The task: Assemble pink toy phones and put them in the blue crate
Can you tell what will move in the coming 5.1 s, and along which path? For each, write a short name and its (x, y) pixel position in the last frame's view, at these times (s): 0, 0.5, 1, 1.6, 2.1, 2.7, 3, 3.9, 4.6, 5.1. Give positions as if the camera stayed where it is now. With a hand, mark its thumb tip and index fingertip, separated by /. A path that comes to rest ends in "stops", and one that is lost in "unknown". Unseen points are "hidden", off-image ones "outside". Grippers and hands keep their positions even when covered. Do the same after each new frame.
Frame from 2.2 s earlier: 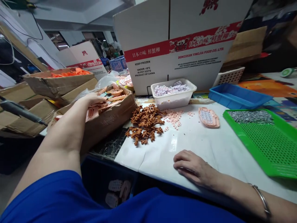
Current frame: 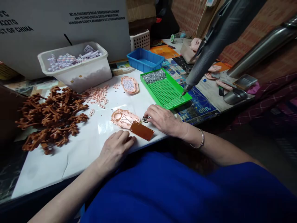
pink toy phone back shell: (124, 118) (129, 128) (129, 133) (129, 130) (132, 130) (131, 130) (131, 128) (139, 129) (141, 130) (139, 127)
brown and green circuit board: (142, 131) (114, 152) (120, 147) (118, 140) (126, 138) (123, 137) (122, 134) (148, 111) (151, 116) (159, 139)
left hand: (127, 139)/(134, 139) (124, 123)/(126, 120) (120, 137)/(118, 117) (124, 143)/(120, 125) (129, 141)/(128, 124) (126, 140)/(126, 123) (126, 136)/(120, 110) (139, 126)/(140, 124) (140, 128)/(140, 123) (142, 131)/(141, 130)
right hand: (145, 119)/(145, 120) (127, 138)/(127, 139) (136, 126)/(134, 125) (139, 122)/(137, 123) (141, 121)/(140, 123) (139, 123)/(139, 125) (137, 128)/(135, 124) (144, 117)/(144, 115) (149, 122)/(147, 119) (156, 134)/(152, 136)

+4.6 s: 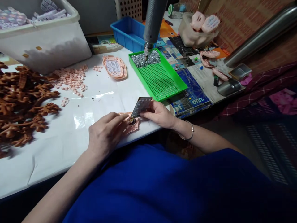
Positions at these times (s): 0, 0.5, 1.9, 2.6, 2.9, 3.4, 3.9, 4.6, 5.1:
pink toy phone back shell: (129, 124) (126, 119) (128, 125) (130, 126) (129, 124) (131, 126) (130, 126) (117, 126) (115, 127)
brown and green circuit board: (141, 107) (149, 134) (129, 108) (125, 111) (124, 108) (123, 111) (121, 113) (116, 122) (116, 126)
left hand: (127, 122)/(128, 116) (129, 125)/(129, 124) (129, 126)/(128, 125) (129, 125)/(128, 126) (128, 126)/(127, 126) (129, 125)/(128, 126) (128, 126)/(129, 125) (114, 134)/(99, 109) (114, 135)/(105, 115)
right hand: (138, 115)/(136, 111) (146, 129)/(142, 130) (134, 112)/(124, 99) (132, 113)/(118, 101) (132, 110)/(121, 98) (133, 110)/(119, 100) (129, 113)/(121, 107) (123, 119)/(116, 115) (119, 130)/(119, 122)

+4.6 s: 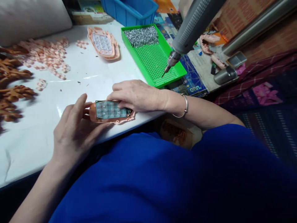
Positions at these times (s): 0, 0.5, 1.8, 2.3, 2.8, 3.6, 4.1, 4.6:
pink toy phone back shell: (111, 113) (110, 114) (108, 115) (111, 105) (126, 108) stops
brown and green circuit board: (110, 110) (111, 113) (110, 113) (116, 110) (122, 106) (124, 109) stops
grey electric screwdriver: (195, 26) (195, 26) (195, 26) (195, 26) (195, 26) outside (179, 3) (149, 20)
left hand: (109, 122)/(89, 91) (108, 124)/(96, 100) (105, 123)/(93, 99) (117, 121)/(123, 117) (124, 116)/(131, 111) (121, 120)/(129, 113) (126, 115)/(130, 110) (126, 116)/(128, 111)
right hand: (118, 106)/(110, 102) (115, 117)/(113, 110) (116, 122)/(113, 108) (116, 117)/(112, 108) unknown

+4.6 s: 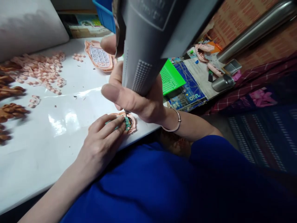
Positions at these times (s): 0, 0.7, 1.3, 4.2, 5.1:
pink toy phone back shell: (124, 124) (131, 130) (148, 127) (75, 172) hidden
brown and green circuit board: (122, 125) (130, 130) (145, 127) (76, 167) hidden
grey electric screwdriver: (148, 43) (144, 25) (214, 1) hidden outside
left hand: (125, 131)/(127, 126) (125, 131)/(129, 127) (117, 135)/(129, 128) (108, 131)/(109, 121) outside

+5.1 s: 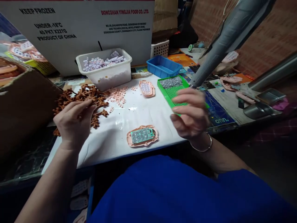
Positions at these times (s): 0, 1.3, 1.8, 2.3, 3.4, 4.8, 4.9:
pink toy phone back shell: (142, 136) (154, 136) (156, 138) (160, 136) (152, 133) (139, 118) (138, 115)
brown and green circuit board: (142, 135) (156, 136) (159, 136) (159, 133) (151, 132) (136, 117) hidden
brown plastic antlers: (93, 107) (157, 121) (156, 124) (156, 128) (158, 134) (137, 103) (134, 99)
left hand: (96, 104)/(97, 103) (150, 131)/(149, 120) (153, 132)/(150, 125) (156, 133)/(159, 118) (150, 140)/(151, 135) (142, 120)/(132, 108) (141, 113)/(135, 105)
right hand: (171, 116)/(171, 110) (156, 128)/(156, 126) (157, 129)/(161, 119) (159, 133)/(159, 133) (154, 127)/(155, 124) (143, 126)/(142, 112) (138, 127)/(138, 110)

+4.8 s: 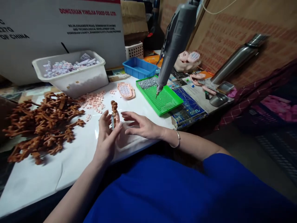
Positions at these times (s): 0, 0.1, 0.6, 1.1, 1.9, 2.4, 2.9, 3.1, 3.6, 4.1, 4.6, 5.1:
pink toy phone back shell: (116, 123) (114, 120) (100, 115) (103, 115) (123, 120) (121, 122) (117, 126) (121, 129) (121, 122) (145, 133) (152, 129) (151, 128)
grey electric screwdriver: (175, 45) (175, 45) (175, 45) (175, 45) (175, 45) (175, 45) (175, 45) (175, 45) (175, 45) (175, 45) (183, 65) (183, 65)
brown plastic antlers: (114, 107) (110, 103) hidden hidden (107, 112) (107, 113) (105, 119) (114, 124) (102, 114) (141, 113) (150, 111) (149, 111)
pink toy phone front shell with keypad: (126, 90) (126, 90) (121, 83) (121, 96) (121, 125) (120, 128) (122, 134) (124, 134) (121, 130) hidden hidden hidden
left hand: (121, 123)/(111, 112) (119, 117)/(114, 109) (98, 100)/(105, 100) (101, 100)/(107, 104) (102, 117)/(115, 104) (100, 117)/(116, 108) (113, 127)/(112, 120) (120, 133)/(118, 122) (116, 121)/(110, 112) (147, 119)/(142, 119) (157, 117)/(149, 118) (156, 117)/(148, 117)
right hand: (124, 130)/(122, 115) (119, 131)/(117, 114) (119, 87)/(123, 79) unknown

